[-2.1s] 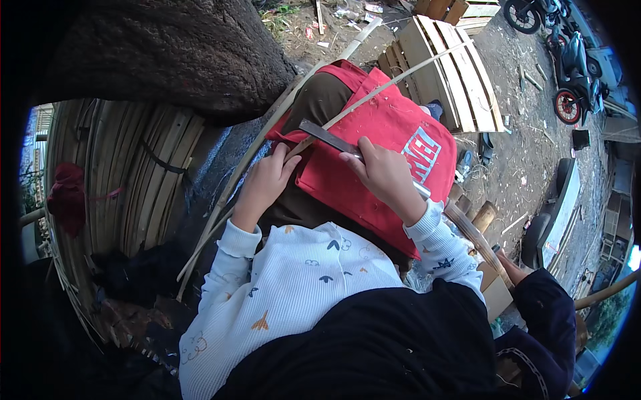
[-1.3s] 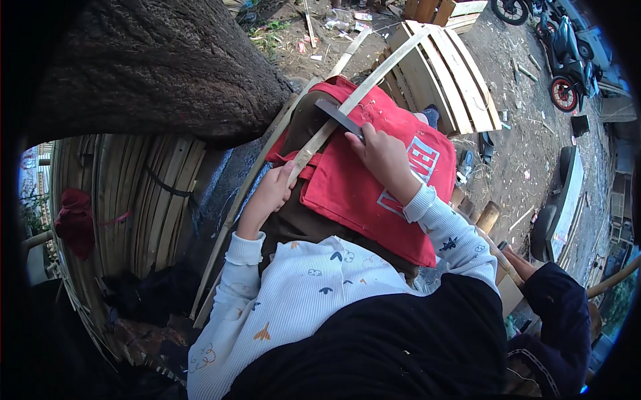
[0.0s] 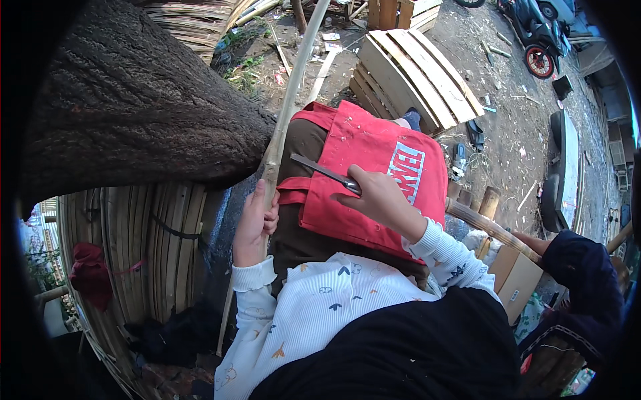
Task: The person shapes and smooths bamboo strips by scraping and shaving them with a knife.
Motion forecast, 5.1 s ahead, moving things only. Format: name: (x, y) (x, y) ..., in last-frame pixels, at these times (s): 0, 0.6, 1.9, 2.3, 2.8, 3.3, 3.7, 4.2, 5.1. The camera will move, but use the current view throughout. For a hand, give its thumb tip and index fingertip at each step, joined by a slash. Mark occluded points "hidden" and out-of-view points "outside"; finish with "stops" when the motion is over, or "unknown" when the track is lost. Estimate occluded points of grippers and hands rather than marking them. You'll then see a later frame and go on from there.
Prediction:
long bamboo strip: (271, 168) (247, 171) (247, 189) (275, 182) (269, 191) (237, 196) (246, 190) (310, 192) (314, 193)
knife with metal handle: (346, 182) (308, 201) (300, 177) (345, 186) (351, 191) (279, 231) (326, 220) (394, 165) (376, 139)
red Marvel tote bag: (371, 170) (371, 170) (371, 170) (371, 170) (395, 217) (361, 199) (380, 186) stops
left hand: (258, 175)/(274, 200) (234, 190)/(251, 211) (230, 216)/(248, 233) (255, 192)/(270, 214) (252, 201)/(271, 220) (223, 214)/(243, 228) (231, 201)/(250, 221) (294, 199)/(300, 223) (301, 203)/(303, 221)
right hand: (338, 192)/(354, 178) (314, 203)/(307, 181) (299, 181)/(303, 162) (341, 191)/(350, 174) (343, 194)/(354, 177) (287, 233)/(276, 212) (327, 224)/(327, 210) (393, 169)/(396, 172) (368, 146)/(387, 137)

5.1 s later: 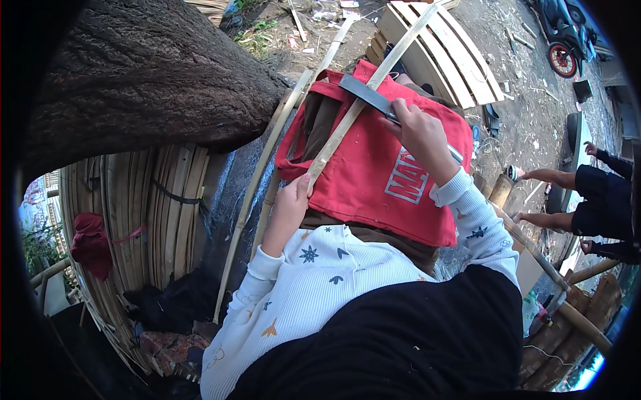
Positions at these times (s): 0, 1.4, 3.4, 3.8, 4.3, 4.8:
long bamboo strip: (320, 162) (328, 150) (305, 158) (287, 161) (326, 154) (328, 162)
knife with metal handle: (391, 111) (423, 60) (414, 21) (445, 45) (390, 117) (410, 88)
left hand: (306, 171)/(307, 191) (311, 157)/(316, 185) (281, 176)/(287, 202) (268, 172)/(278, 199) (306, 161)/(309, 193) (309, 169)/(315, 195)
right hand: (381, 117)/(402, 109) (408, 68)/(425, 71) (426, 22)/(433, 27) (439, 40)/(446, 54) (384, 129)/(409, 116) (399, 89)/(421, 94)

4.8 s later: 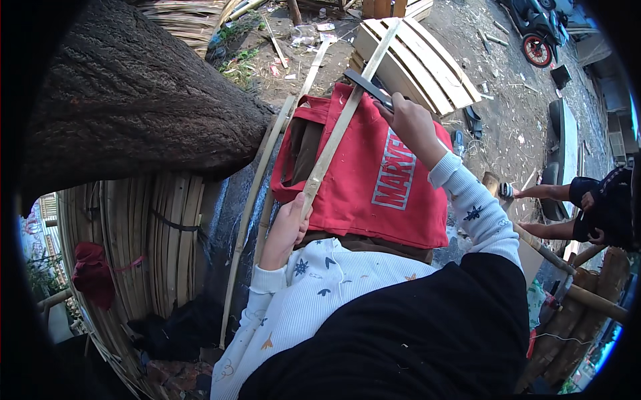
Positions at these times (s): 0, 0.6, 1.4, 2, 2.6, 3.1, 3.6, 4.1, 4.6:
long bamboo strip: (316, 180) (315, 175) (316, 180) (319, 187) (317, 178) (315, 182) (314, 186) (318, 189) (327, 186)
knife with metal handle: (386, 101) (368, 102) (389, 78) (400, 69) (380, 90) (381, 81) (371, 109) (393, 90) (416, 77)
right hand: (375, 103)/(397, 106) (358, 105)/(378, 104) (377, 83)/(401, 88) (390, 65)/(411, 77) (376, 94)/(393, 91) (374, 84)/(394, 89) (366, 112)/(383, 105) (388, 97)/(398, 82) (407, 77)/(422, 82)

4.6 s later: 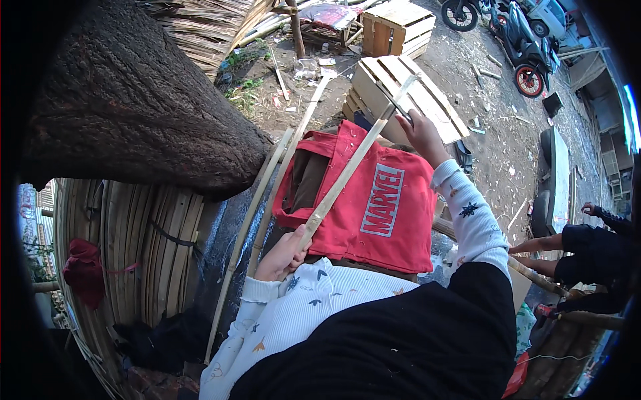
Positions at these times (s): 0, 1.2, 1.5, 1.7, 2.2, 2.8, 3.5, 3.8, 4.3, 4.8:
long bamboo strip: (319, 215) (307, 224) (309, 224) (282, 214) (247, 197) (224, 210) (292, 188) (336, 181) (324, 190) (321, 175)
knife with metal handle: (405, 114) (411, 130) (444, 111) (455, 120) (337, 187) (296, 203) (345, 179) (371, 171) (401, 133) (365, 142)
left hand: (302, 220)/(304, 245) (291, 226)/(291, 250) (292, 230)/(292, 252) (267, 221)/(274, 247) (233, 209)/(246, 230) (212, 225)/(228, 246) (279, 195)/(288, 221) (320, 180)/(323, 206) (297, 246)/(291, 231) (312, 199)/(299, 202)
right hand: (396, 115)/(410, 119) (403, 133)/(419, 125) (439, 106)/(448, 121) (456, 116)/(446, 137) (336, 192)/(340, 185) (304, 200)/(300, 192) (335, 188)/(348, 179) (356, 171)/(358, 173) (387, 121)/(385, 130) (363, 144)/(369, 163)

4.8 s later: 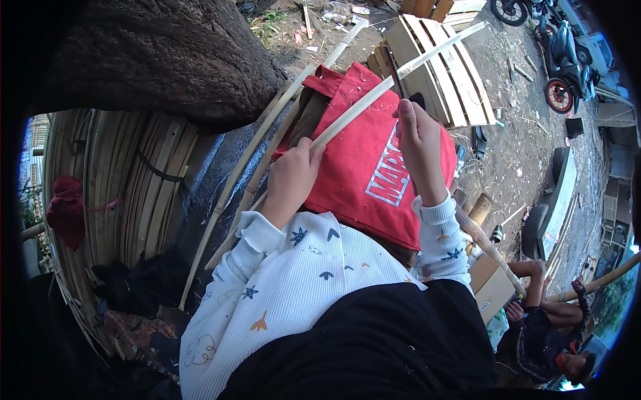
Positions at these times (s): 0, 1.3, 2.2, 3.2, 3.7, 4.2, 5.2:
long bamboo strip: (343, 122) (330, 115) (305, 122) stops
knife with metal handle: (403, 98) (361, 126) (372, 136) (357, 163) (337, 177) stops
left hand: (325, 146)/(309, 147) (319, 138)/(307, 139) (197, 127)/(246, 88) unknown
right hand: (402, 100)/(401, 122) (357, 136)/(371, 125) (368, 140)/(375, 150) (349, 171)/(351, 162) (340, 189)/(340, 168) (338, 189)/(341, 165) (336, 186)/(338, 169)

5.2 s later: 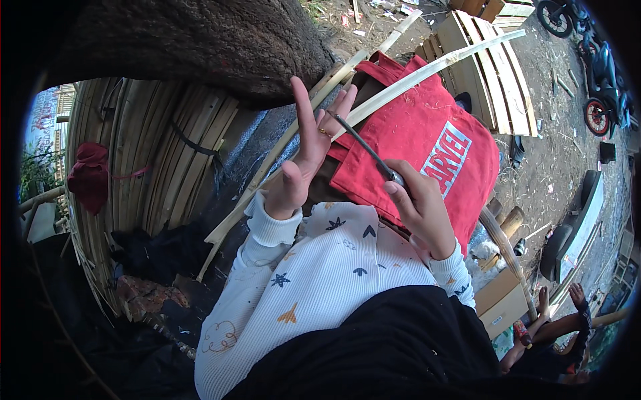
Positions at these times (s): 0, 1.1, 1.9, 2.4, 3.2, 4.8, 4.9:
long bamboo strip: (365, 110) (365, 110) (365, 110) (376, 101) (366, 120) (380, 139) (379, 139)
knife with metal handle: (387, 171) (376, 170) (407, 143) (382, 173) (430, 146) (440, 159) (439, 158)
left hand: (270, 169)/(297, 73) (344, 212)/(319, 90) (319, 189)/(324, 82) (277, 111)/(343, 92) (352, 144)/(338, 96) (326, 151)/(321, 136) (326, 152)/(322, 137)
right hand: (384, 182)/(387, 164) (374, 180)/(377, 173) (402, 151)/(402, 153) (375, 184)/(385, 156) (421, 151)/(422, 142) (436, 162)/(435, 169) (436, 162)/(435, 169)

